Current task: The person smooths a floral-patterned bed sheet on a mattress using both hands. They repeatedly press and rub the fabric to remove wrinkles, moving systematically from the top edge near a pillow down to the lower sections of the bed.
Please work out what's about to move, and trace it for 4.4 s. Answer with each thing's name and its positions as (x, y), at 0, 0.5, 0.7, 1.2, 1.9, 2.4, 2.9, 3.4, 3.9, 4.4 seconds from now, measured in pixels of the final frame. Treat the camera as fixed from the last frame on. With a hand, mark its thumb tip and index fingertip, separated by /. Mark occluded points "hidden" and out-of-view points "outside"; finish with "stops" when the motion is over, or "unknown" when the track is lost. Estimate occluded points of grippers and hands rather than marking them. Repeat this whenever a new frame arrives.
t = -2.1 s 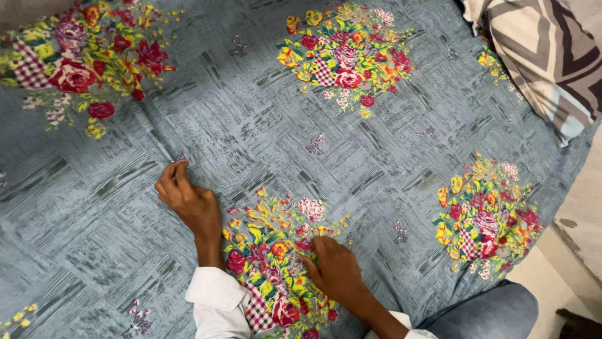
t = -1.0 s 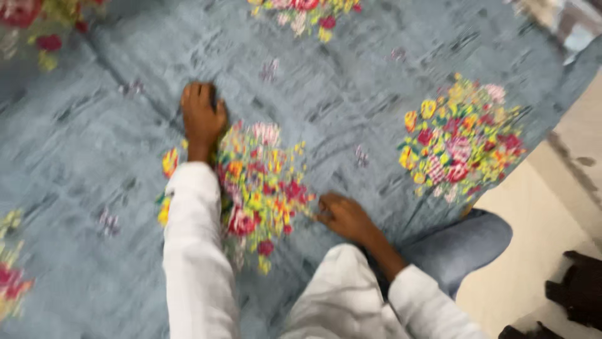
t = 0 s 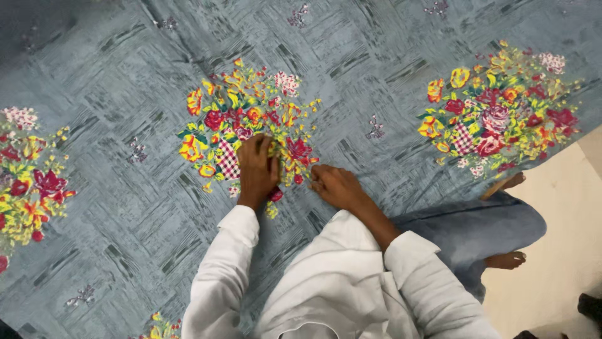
blue-grey floral bed sheet: (252, 122) (261, 131) (258, 132) (275, 126) (279, 130) (261, 143) (266, 137) (259, 126) (254, 122) (305, 120)
left hand: (277, 155)/(271, 139) (304, 237)/(302, 214) (298, 233)/(296, 211) (301, 214)/(301, 193) (316, 224)/(315, 202) (317, 206)/(328, 192) (295, 214)/(309, 202) (362, 202)/(373, 193) (356, 203)/(366, 198) (295, 147)/(298, 134)
right hand: (311, 186)/(317, 178) (328, 205)/(338, 196) (344, 205)/(351, 199) (429, 239)/(428, 233) (370, 246)/(390, 226) (331, 230)/(338, 218) (328, 227)/(325, 223) (388, 231)/(389, 218) (387, 224)/(386, 220) (333, 209)/(338, 202)

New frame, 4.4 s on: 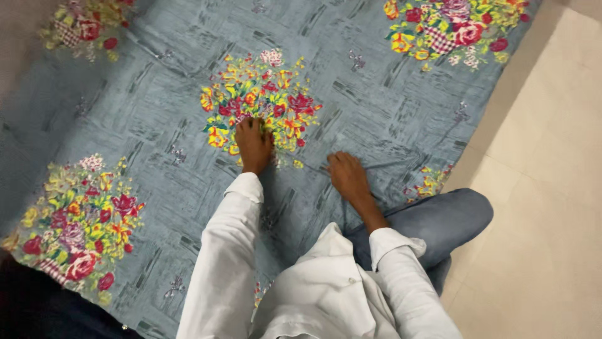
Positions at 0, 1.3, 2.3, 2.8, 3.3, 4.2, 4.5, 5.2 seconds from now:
blue-grey floral bed sheet: (262, 105) (244, 97) (231, 116) (229, 112) (259, 99) (222, 116) (199, 117) (190, 107)
left hand: (269, 132)/(264, 120) (336, 152)/(343, 143) (348, 150)/(352, 148) (346, 155)/(351, 147) (285, 130)/(283, 128) (171, 96)/(167, 93) (149, 98)/(143, 97) (132, 94)/(120, 77)
right hand: (329, 168)/(330, 159) (353, 151)/(353, 148) (380, 158)/(377, 148) (380, 155)/(381, 143) (350, 161)/(348, 153) (262, 148)/(259, 137) (205, 134)/(209, 118) (166, 109)/(165, 102)

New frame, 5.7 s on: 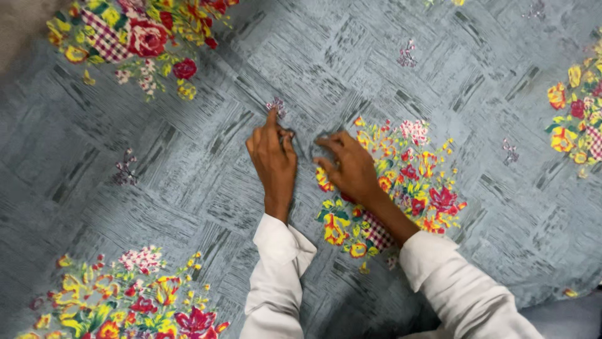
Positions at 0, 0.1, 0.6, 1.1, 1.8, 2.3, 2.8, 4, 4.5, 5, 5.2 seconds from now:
blue-grey floral bed sheet: (393, 188) (390, 189) (390, 181) (374, 177) (348, 156) (334, 146) (318, 147) (298, 141) (317, 141) (363, 159) (377, 157)
left hand: (287, 135)/(276, 109) (284, 136)/(272, 111) (267, 154)/(267, 137) (219, 130)/(212, 125) (202, 124)/(186, 113) (172, 123)/(160, 110) (179, 110)/(161, 102) (186, 99)/(161, 92) (170, 115)/(146, 107) (193, 127)/(170, 123) (193, 131)/(173, 135)
right hand: (317, 161)/(320, 144) (313, 161)/(316, 144) (310, 152)/(310, 146) (262, 139)/(262, 115) (214, 72)/(220, 54) (187, 47)/(182, 38) (158, 10)/outside (86, 6)/outside (149, 83)/(121, 47) (246, 154)/(228, 127) (253, 176)/(228, 155)

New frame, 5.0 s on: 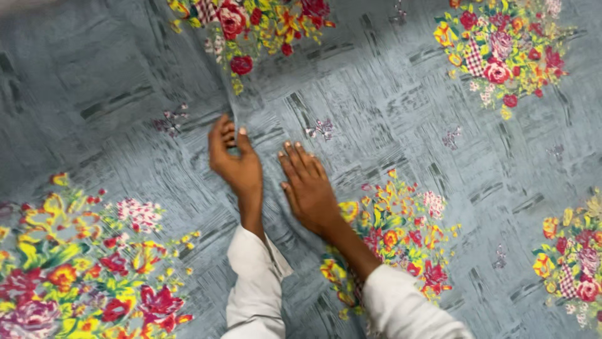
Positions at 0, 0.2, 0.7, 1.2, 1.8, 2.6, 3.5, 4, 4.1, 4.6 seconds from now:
blue-grey floral bed sheet: (388, 240) (398, 243) (402, 245) (404, 245) (408, 247) (386, 272) (442, 317) (439, 334) (435, 329) (411, 299)
left hand: (242, 132)/(224, 117) (238, 134)/(219, 128) (252, 130)/(234, 124) (252, 133)/(242, 132) (256, 133)/(247, 132) (274, 145)/(247, 133) outside outside outside (308, 272)/(300, 264)
right hand: (281, 182)/(279, 150) (275, 204)/(264, 174) (308, 222)/(312, 191) (330, 274)/(344, 244) (353, 281)/(351, 269) (341, 335)/(338, 315) outside outside outside outside

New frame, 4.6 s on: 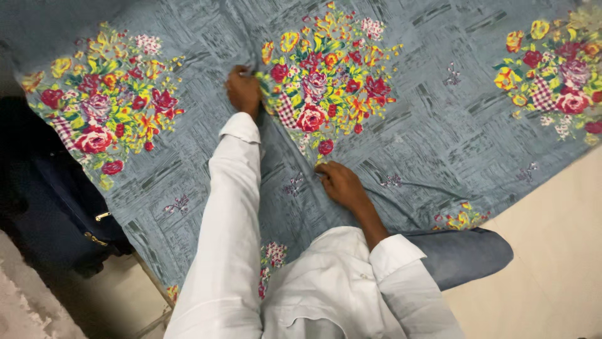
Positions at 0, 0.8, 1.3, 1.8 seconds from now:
blue-grey floral bed sheet: (325, 81) (333, 94) (363, 124) (377, 138)
left hand: (249, 77)/(243, 71) (343, 203)/(339, 194) (360, 211)/(357, 204) (376, 252)/(386, 237)
right hand: (324, 178)/(317, 170) (352, 191)/(351, 183) (397, 256)/(406, 239) (407, 263)/(406, 258)

